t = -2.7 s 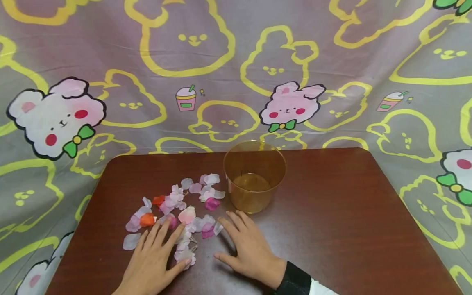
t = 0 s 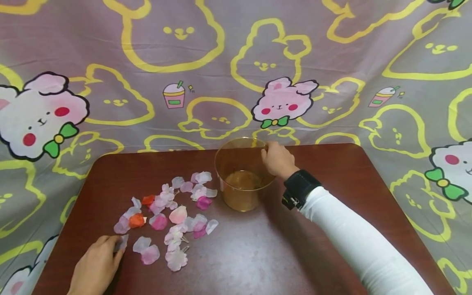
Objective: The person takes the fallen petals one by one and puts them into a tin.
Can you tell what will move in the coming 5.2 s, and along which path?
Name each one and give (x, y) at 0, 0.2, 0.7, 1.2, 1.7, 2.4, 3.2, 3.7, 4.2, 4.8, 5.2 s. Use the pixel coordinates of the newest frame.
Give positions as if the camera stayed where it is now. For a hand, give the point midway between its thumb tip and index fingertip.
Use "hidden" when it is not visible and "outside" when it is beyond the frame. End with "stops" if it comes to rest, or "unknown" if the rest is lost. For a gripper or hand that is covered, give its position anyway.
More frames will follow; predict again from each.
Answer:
white petal: (122, 243) (123, 242) (128, 226) (175, 199) (224, 171) (228, 181) (232, 191) stops
orange petal: (136, 220) (136, 220) (136, 220) (136, 220) (136, 220) (136, 220) (136, 220) (136, 220) (138, 219) (135, 206) (148, 183)
left hand: (118, 241) (117, 242) (121, 226) (162, 189) (210, 171) (226, 173) (140, 203) (130, 221) (129, 222) (124, 208) (138, 187)

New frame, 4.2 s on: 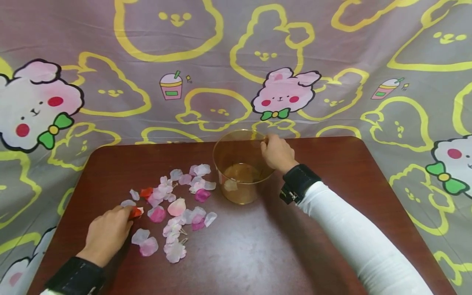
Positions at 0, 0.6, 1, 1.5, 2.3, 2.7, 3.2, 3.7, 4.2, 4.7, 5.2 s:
orange petal: (136, 212) (132, 199) (145, 177) (203, 158) (244, 179) stops
light pink petal: (119, 220) (119, 220) (119, 220) (119, 220) (119, 220) (119, 220) (119, 220) (119, 220) (119, 219) (118, 213) (130, 203)
left hand: (128, 215) (122, 201) (135, 181) (190, 161) (225, 176) (212, 169) (154, 186) (121, 209) (114, 216) (111, 211) (121, 204)

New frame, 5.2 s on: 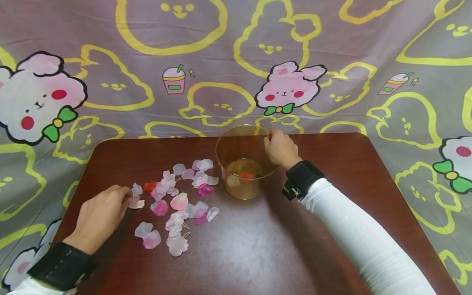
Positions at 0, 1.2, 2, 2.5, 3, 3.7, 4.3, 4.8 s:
light pink petal: (133, 197) (242, 158) (246, 173) stops
pale lilac petal: (132, 199) (132, 199) (132, 199) (132, 199) (132, 199) (135, 188) (161, 154) (213, 154)
left hand: (125, 198) (227, 156) (200, 151) (145, 163) (123, 188) (127, 188) (151, 157) (200, 152)

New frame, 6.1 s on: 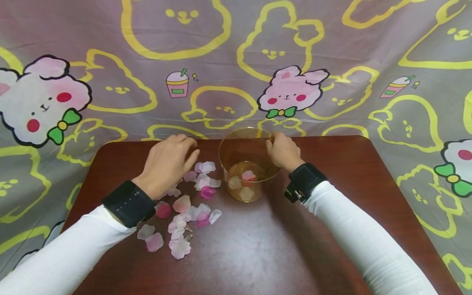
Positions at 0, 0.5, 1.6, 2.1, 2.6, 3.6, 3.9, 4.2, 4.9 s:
pink petal: (127, 208) (127, 208) (127, 199) (149, 171) (197, 156) (245, 171) stops
left hand: (188, 150) (139, 175) (121, 199) (142, 173) (187, 158) (211, 156) (176, 161) (146, 177) (129, 207)

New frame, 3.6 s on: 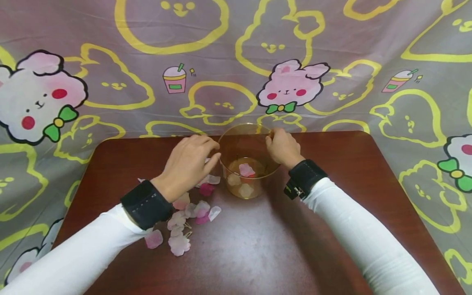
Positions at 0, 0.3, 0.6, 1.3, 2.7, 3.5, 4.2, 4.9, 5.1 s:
cream petal: (137, 205) (137, 205) (137, 205) (137, 207) (217, 153) (226, 162) (233, 169) stops
red-orange petal: (152, 183) (152, 183) (152, 183) (152, 183) (152, 183) (152, 183) (152, 183) (152, 181) (154, 171)
left hand: (210, 153) (174, 158) (144, 175) (128, 205) (202, 152) (213, 153) (149, 166) (143, 178) (145, 169)

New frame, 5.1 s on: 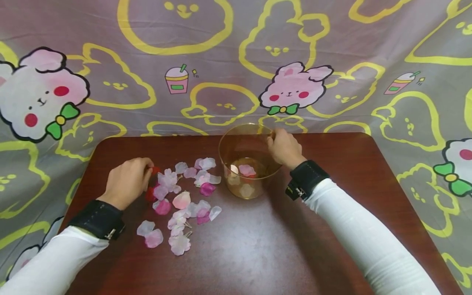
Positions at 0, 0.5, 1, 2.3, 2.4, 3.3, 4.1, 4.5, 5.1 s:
red-orange petal: (155, 170) (195, 147) (239, 157) hidden hidden hidden hidden hidden hidden
white petal: (145, 228) (145, 228) (145, 228) (145, 228) (145, 228) (140, 218) (191, 163) (228, 151) hidden
left hand: (146, 169) (184, 148) (227, 157) (156, 183) (149, 194) (130, 217) (179, 164) (214, 152) (226, 154)

